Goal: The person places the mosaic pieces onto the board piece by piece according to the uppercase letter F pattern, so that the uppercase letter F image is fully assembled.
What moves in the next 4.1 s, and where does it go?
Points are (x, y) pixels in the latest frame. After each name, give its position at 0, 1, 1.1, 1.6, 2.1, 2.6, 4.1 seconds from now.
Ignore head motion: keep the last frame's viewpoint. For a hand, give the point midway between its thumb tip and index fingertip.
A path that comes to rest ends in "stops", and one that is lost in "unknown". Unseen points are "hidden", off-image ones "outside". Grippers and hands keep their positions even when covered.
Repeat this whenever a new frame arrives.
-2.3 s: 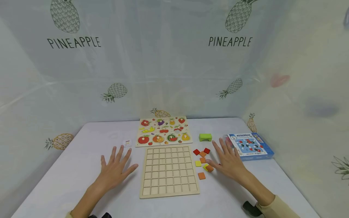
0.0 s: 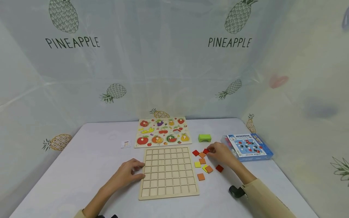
red square mosaic tile: (206, 151) (206, 151) (205, 151) (202, 149) (190, 150) (178, 152) (174, 155)
right hand: (209, 154) (209, 154) (209, 154) (204, 152) (193, 153) (180, 155) (175, 157)

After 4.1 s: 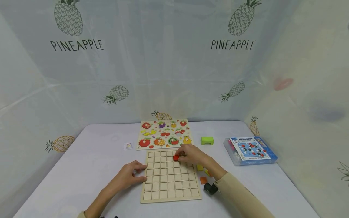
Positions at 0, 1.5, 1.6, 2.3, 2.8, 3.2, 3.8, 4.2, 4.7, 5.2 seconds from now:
red square mosaic tile: hidden (198, 155) (197, 155) (197, 155) (195, 154) (189, 152) (176, 155) (171, 158) stops
right hand: (177, 159) (199, 159) (199, 158) (198, 158) (196, 157) (189, 156) (176, 158) (170, 160) stops

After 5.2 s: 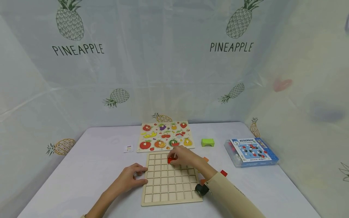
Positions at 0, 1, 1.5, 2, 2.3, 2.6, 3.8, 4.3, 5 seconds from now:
red square mosaic tile: (224, 173) (224, 173) (223, 173) (223, 172) (222, 171) (222, 171) (205, 163) (195, 161) (185, 163)
right hand: (169, 163) (201, 166) (219, 173) (224, 175) (224, 175) (224, 175) (207, 167) (196, 165) (187, 166)

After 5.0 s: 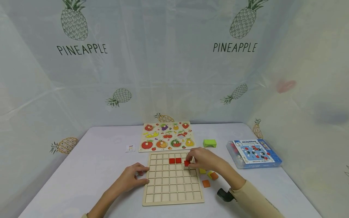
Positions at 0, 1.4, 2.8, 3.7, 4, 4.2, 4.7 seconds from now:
red square mosaic tile: (187, 163) (167, 161) stops
right hand: (188, 167) (168, 163) (166, 164) (191, 161) (202, 162) (206, 163) (208, 164)

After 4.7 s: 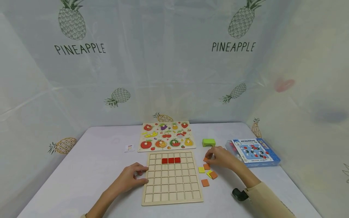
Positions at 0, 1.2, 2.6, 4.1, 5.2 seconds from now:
orange square mosaic tile: (206, 160) (200, 158) (171, 166) (165, 167) (165, 167)
right hand: (207, 163) (201, 162) (172, 168) (167, 168) (206, 169)

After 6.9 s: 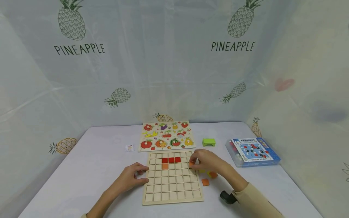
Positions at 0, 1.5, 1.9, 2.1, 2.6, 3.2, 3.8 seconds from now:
orange square mosaic tile: (191, 165) (165, 172) stops
right hand: (192, 168) (164, 176) (164, 176) (167, 173) (191, 170) (212, 177) (214, 178)

